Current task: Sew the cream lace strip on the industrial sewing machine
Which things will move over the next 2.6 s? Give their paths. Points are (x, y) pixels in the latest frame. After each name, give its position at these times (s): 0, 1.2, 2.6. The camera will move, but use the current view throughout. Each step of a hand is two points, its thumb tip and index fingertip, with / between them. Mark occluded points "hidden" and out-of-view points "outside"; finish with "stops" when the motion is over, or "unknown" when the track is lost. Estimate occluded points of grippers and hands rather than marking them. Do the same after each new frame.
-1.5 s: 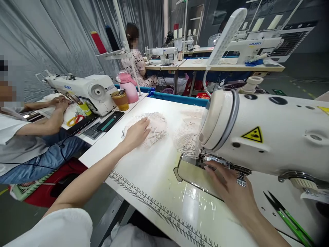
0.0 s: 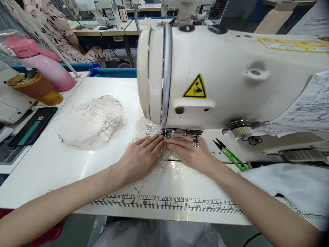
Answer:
cream lace piece: (154, 168) (156, 157) (156, 141)
left hand: (160, 155)/(166, 142) (160, 147)/(166, 136) (148, 142)/(155, 147)
right hand: (178, 145)/(168, 147) (179, 142)/(169, 139) (170, 149)/(163, 145)

